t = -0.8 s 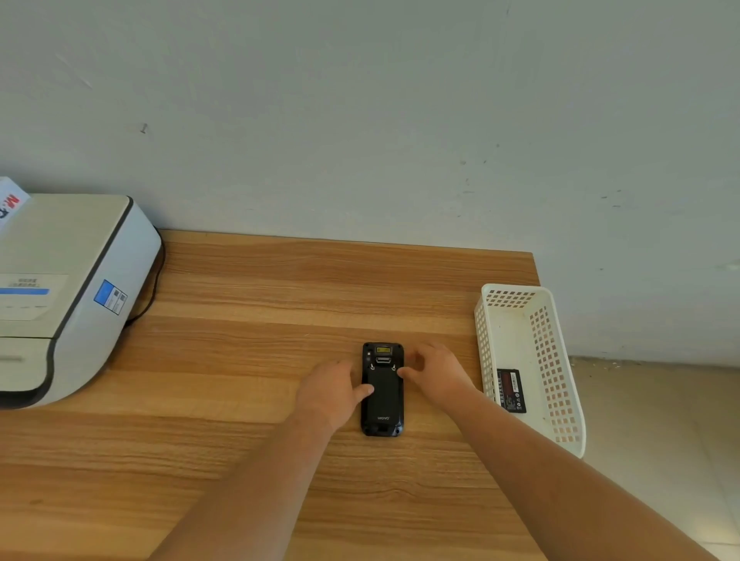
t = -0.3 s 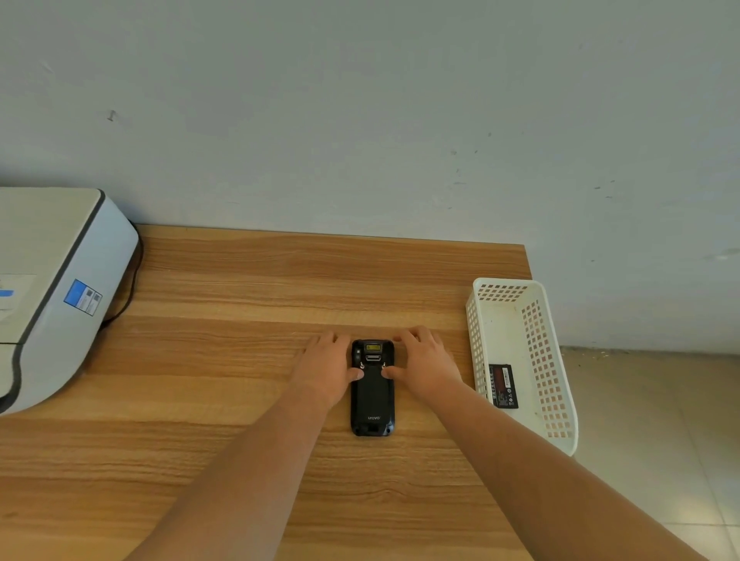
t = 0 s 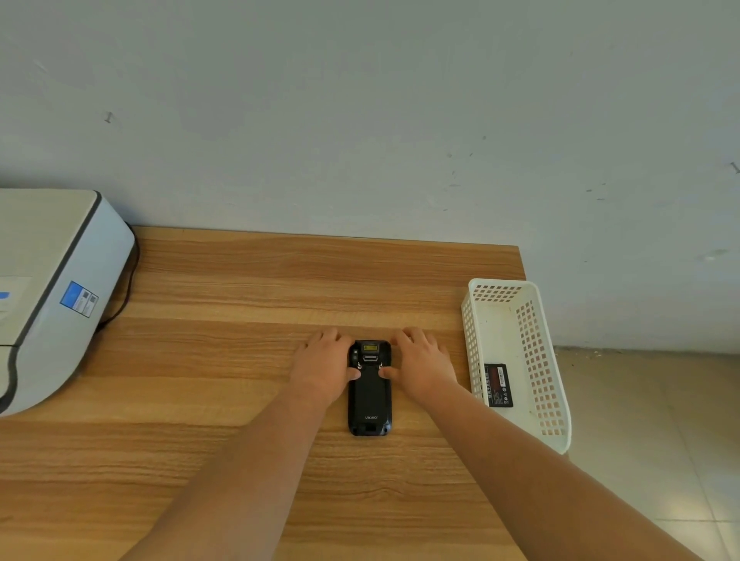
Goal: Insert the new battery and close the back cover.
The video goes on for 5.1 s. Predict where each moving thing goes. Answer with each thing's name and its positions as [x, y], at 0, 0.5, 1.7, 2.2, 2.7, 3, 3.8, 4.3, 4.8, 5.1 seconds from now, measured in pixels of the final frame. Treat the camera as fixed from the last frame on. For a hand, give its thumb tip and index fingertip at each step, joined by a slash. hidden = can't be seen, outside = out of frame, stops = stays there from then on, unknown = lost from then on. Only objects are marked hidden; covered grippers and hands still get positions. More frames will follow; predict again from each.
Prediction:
left hand: [359, 367]/[352, 334] [357, 366]/[353, 333] [364, 370]/[363, 352] [363, 374]/[363, 356] [364, 372]/[363, 357] [363, 371]/[370, 355] [357, 371]/[362, 357] [367, 381]/[358, 350] stops
right hand: [381, 367]/[391, 336] [380, 366]/[389, 345] [379, 376]/[380, 354] [377, 375]/[378, 358] [379, 375]/[374, 355] [380, 376]/[373, 358] [380, 375]/[375, 357] [380, 376]/[382, 362] [378, 377]/[383, 361] [382, 376]/[390, 373]

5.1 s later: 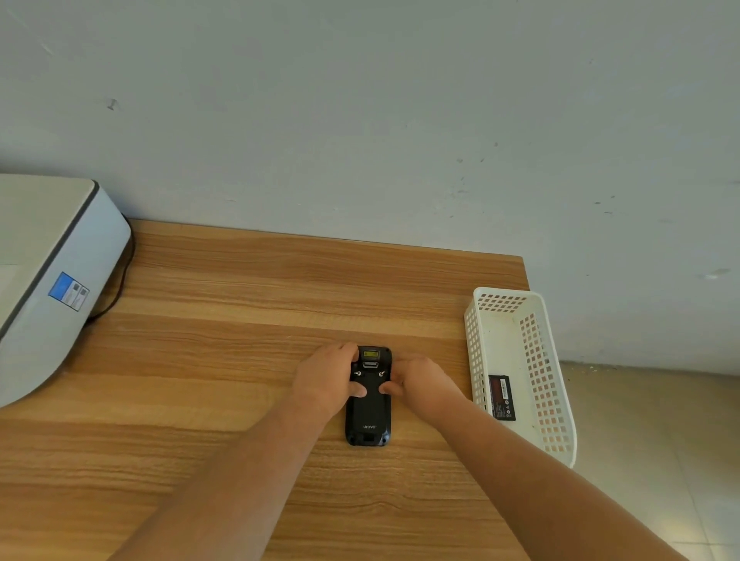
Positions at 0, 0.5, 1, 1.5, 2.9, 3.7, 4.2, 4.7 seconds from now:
left hand: [365, 385]/[358, 354] [366, 386]/[357, 353] [364, 385]/[353, 353] [363, 385]/[353, 354] [361, 376]/[349, 368] [360, 394]/[349, 371] [361, 421]/[350, 384] [355, 414]/[348, 384]
right hand: [382, 384]/[390, 381] [381, 385]/[376, 363] [381, 382]/[379, 361] [382, 382]/[381, 364] [379, 382]/[396, 379] [379, 400]/[391, 389] [378, 431]/[389, 414] [382, 416]/[393, 412]

